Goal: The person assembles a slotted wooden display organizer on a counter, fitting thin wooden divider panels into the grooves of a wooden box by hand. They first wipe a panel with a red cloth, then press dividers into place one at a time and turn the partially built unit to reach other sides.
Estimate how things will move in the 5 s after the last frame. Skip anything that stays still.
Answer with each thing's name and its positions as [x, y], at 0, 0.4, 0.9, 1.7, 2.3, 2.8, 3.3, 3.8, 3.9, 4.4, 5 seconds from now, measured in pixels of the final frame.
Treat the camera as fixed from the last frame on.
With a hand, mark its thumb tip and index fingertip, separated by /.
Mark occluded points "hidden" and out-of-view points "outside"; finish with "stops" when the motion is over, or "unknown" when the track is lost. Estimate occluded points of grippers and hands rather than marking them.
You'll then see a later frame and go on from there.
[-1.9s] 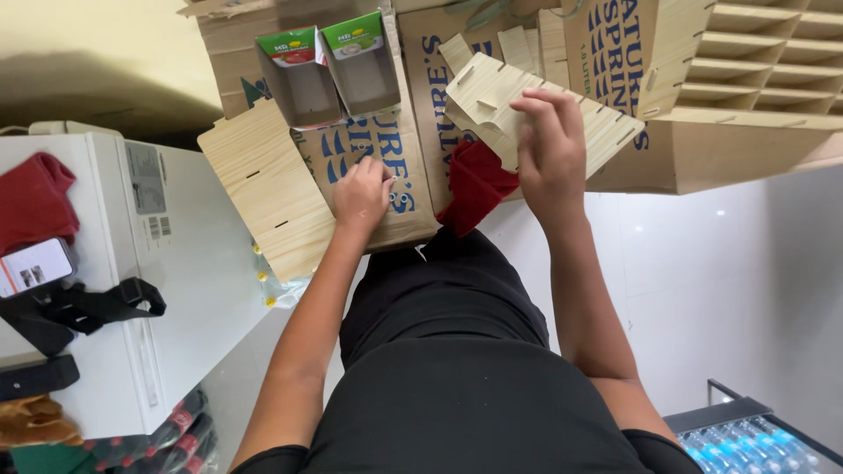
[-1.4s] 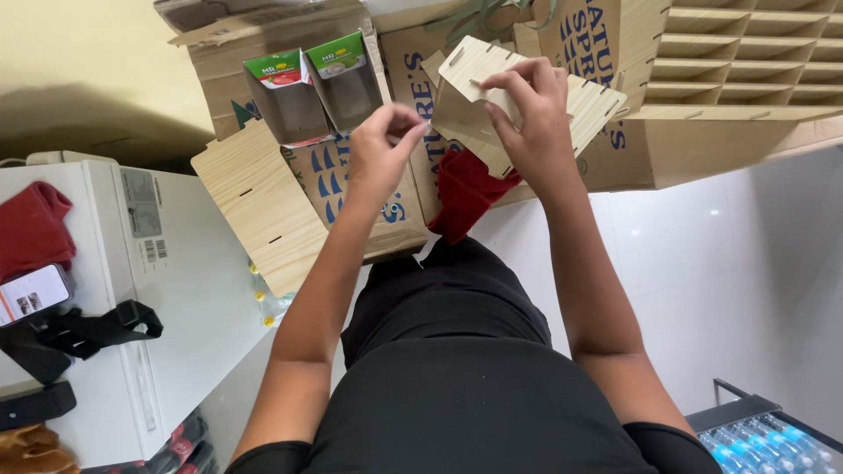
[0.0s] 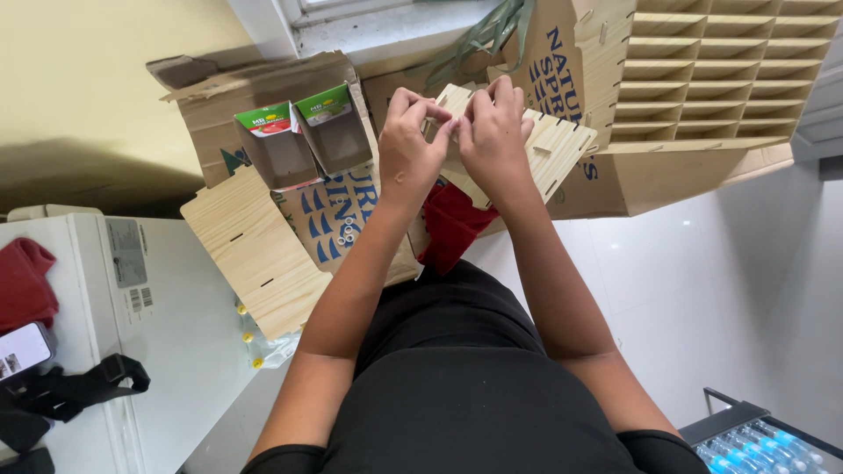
partly assembled wooden organizer: [511, 147] [510, 145] [505, 150] [535, 137] [539, 129] [568, 123] [561, 121] [555, 106] [550, 105] [560, 106] [569, 112]
small white rubber ring: hidden hidden hidden hidden [402, 222] [564, 149] [590, 130] hidden hidden hidden hidden
left hand: [453, 122]/[445, 119] [454, 122]/[447, 119] [452, 130]/[447, 123] [398, 215]/[391, 210] [398, 227]/[394, 229] [560, 151]/[553, 145] [583, 130]/[582, 121] [583, 115]/[582, 97] [578, 114]/[578, 93] [585, 111]/[579, 96] [580, 123]/[576, 107]
right hand: [460, 119]/[470, 119] [470, 130]/[478, 116] [478, 130]/[485, 127] [506, 148]/[496, 138] [572, 131]/[560, 128] [627, 134]/[635, 108] [596, 131]/[609, 131] [588, 119]/[595, 120] [592, 116]/[599, 119] [602, 128]/[614, 129] [662, 133]/[675, 105]

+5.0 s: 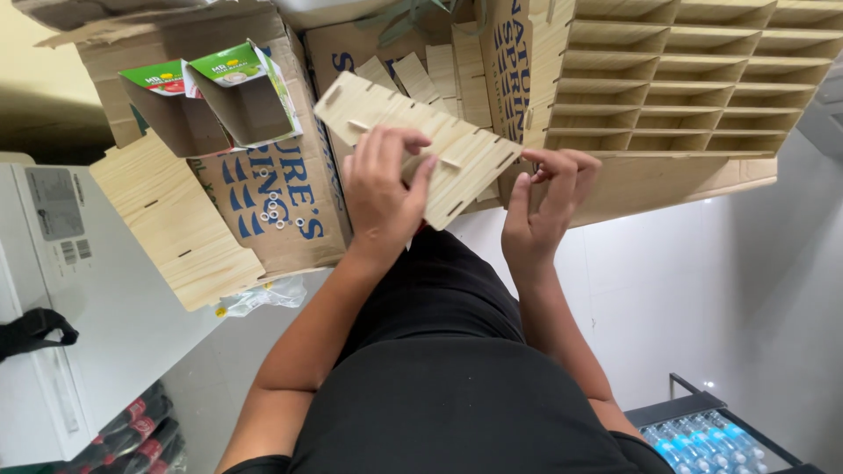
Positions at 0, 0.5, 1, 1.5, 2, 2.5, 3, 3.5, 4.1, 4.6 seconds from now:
partly assembled wooden organizer: [415, 147] [378, 199] [341, 214] [352, 208] [375, 203] [396, 164] [333, 140] [296, 138] [281, 122] [281, 122]
flat wooden panel with two slots: [173, 220] [173, 220] [173, 220] [173, 220] [173, 220] [173, 220] [173, 220] [173, 220] [165, 205] [185, 205]
left hand: [430, 159]/[421, 144] [370, 239]/[345, 221] [324, 241]/[260, 233] [328, 241]/[267, 230] [377, 295]/[332, 220] [351, 277]/[340, 253] [333, 253]/[326, 249] [311, 250]/[308, 232] [205, 246]/[132, 242] [182, 253]/[150, 248]
right hand: [521, 178]/[527, 153] [442, 203]/[445, 192] [392, 245]/[398, 232] [429, 195]/[426, 191] [448, 203]/[446, 197] [419, 164]/[437, 131] [353, 141]/[359, 116] [326, 214]/[317, 201] [303, 209]/[322, 185] [300, 216]/[313, 185]

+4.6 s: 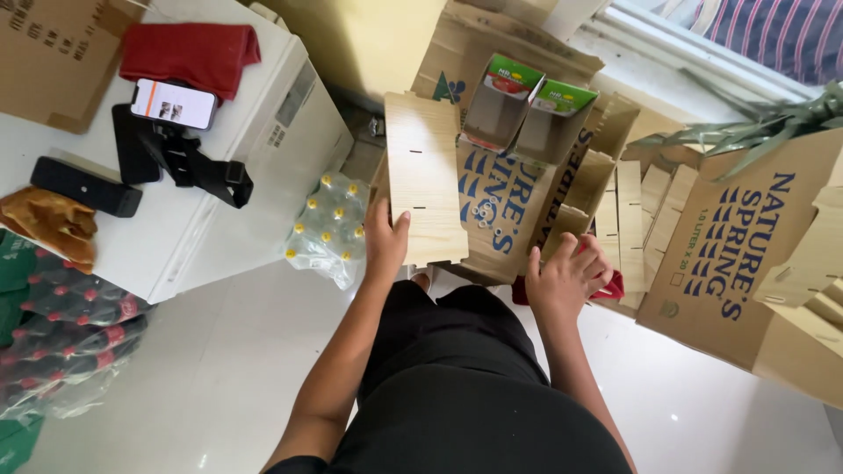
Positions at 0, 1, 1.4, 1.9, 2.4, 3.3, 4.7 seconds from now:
partly assembled wooden organizer: [590, 178] [642, 217] [641, 253] [607, 251] [649, 229] [639, 231] [657, 248]
flat wooden panel with two slots: [425, 179] [579, 194] [623, 228] [651, 237] [727, 259] [676, 237] [634, 239]
left hand: [409, 214]/[386, 195] [544, 223]/[549, 214] [595, 261]/[600, 249] [598, 329]/[612, 296] [606, 316]/[624, 313] [600, 315]/[616, 308] [606, 285]/[599, 280]
right hand: [536, 249]/[569, 234] [575, 301]/[632, 276] [583, 324]/[600, 291] [665, 321]/[651, 297] [694, 323]/[722, 305] [640, 308]/[670, 287] [634, 323]/[659, 302]

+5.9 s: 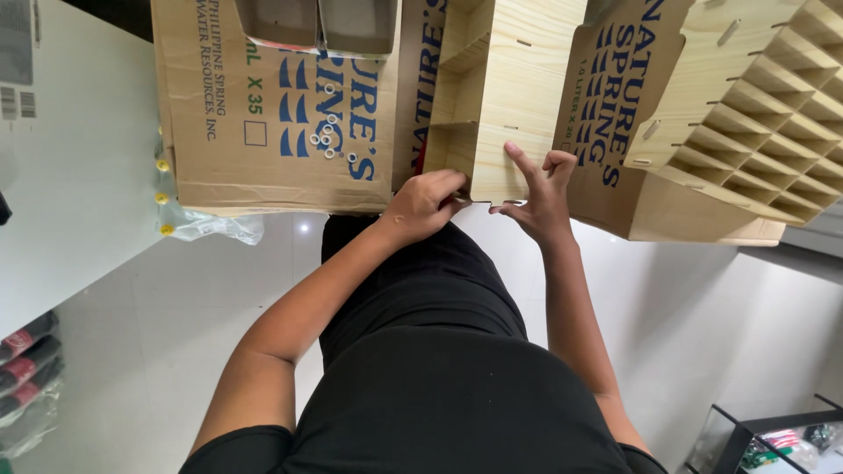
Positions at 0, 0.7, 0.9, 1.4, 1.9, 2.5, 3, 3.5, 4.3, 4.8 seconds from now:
partly assembled wooden organizer: [474, 92] [475, 89] [478, 88] [485, 94] [490, 88] [509, 81] [503, 80] [505, 77] stops
flat wooden panel with two slots: [520, 90] [521, 92] [524, 92] [534, 90] [530, 90] [519, 80] [512, 79] [512, 76] [524, 72] [525, 71]
left hand: [461, 203]/[464, 188] [462, 201]/[467, 190] [464, 200]/[470, 190] [472, 216]/[480, 197] [465, 164]/[466, 153] [490, 51]/[490, 21] [481, 39]/[480, 28] [482, 43]/[485, 34] [487, 40]/[495, 25] [493, 38]/[506, 25]
right hand: [484, 218]/[509, 149] [487, 226]/[508, 159] [490, 228]/[510, 158] [504, 234]/[529, 159] [502, 226]/[525, 161] [495, 218]/[517, 155] [492, 212]/[510, 152] [485, 206]/[509, 146] [496, 208]/[515, 136] [512, 102]/[514, 61]

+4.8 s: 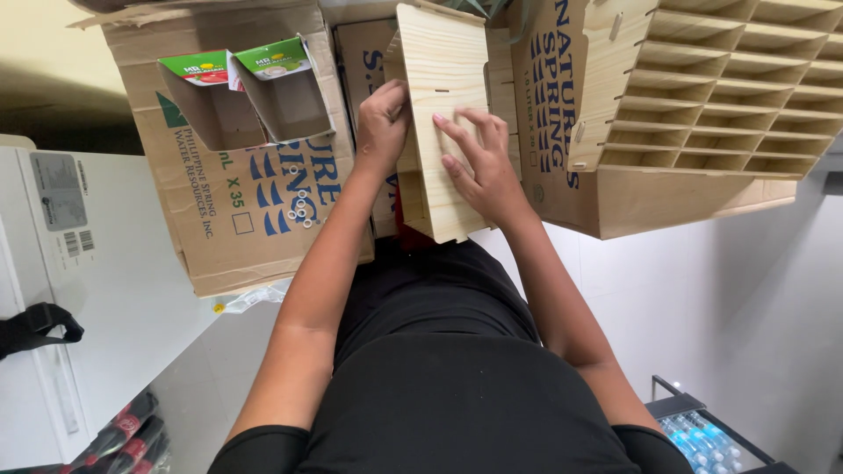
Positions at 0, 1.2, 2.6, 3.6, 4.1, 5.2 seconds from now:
partly assembled wooden organizer: [435, 129] [442, 130] [430, 136] [427, 134] [430, 130] [451, 138]
left hand: [416, 103]/[423, 89] [441, 153]/[421, 146] [415, 177]/[418, 171] [435, 168]/[431, 160] [425, 164]/[415, 141] [446, 208]/[430, 180]
right hand: [442, 155]/[437, 118] [446, 161]/[435, 129] [453, 160]/[445, 129] [449, 159]/[437, 131] [446, 166]/[441, 129] [471, 219]/[495, 187]

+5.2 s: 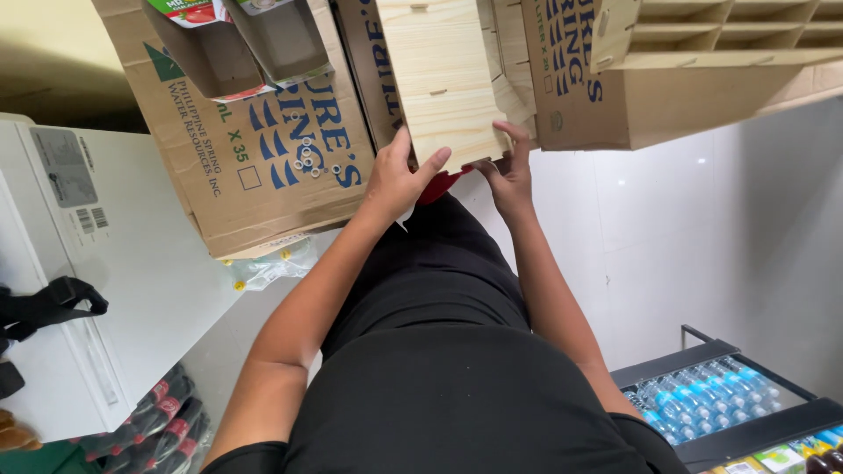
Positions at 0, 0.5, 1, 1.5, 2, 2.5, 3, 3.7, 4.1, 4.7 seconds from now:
partly assembled wooden organizer: [441, 66] [446, 68] [448, 72] [442, 69] [441, 65] [434, 59] [434, 65] [426, 63] [425, 67] [418, 71]
flat wooden panel with two slots: [440, 59] [446, 62] [449, 65] [444, 64] [441, 59] [435, 55] [436, 59] [427, 57] [426, 60] [417, 64]
left hand: [442, 145]/[423, 118] [449, 145]/[435, 128] [448, 150]/[431, 131] [442, 154]/[429, 131] [438, 154]/[424, 125] [452, 183]/[431, 147] [451, 174]/[428, 151] [437, 174]/[438, 163] [430, 181]/[411, 164] [413, 176]/[387, 160]
right hand: [475, 160]/[497, 120] [490, 160]/[498, 133] [495, 165]/[487, 125] [492, 169]/[480, 124] [492, 167]/[498, 122] [500, 148]/[496, 122] [494, 152]/[513, 122] [480, 167]/[482, 144] [448, 175]/[441, 162] [442, 176]/[434, 177]

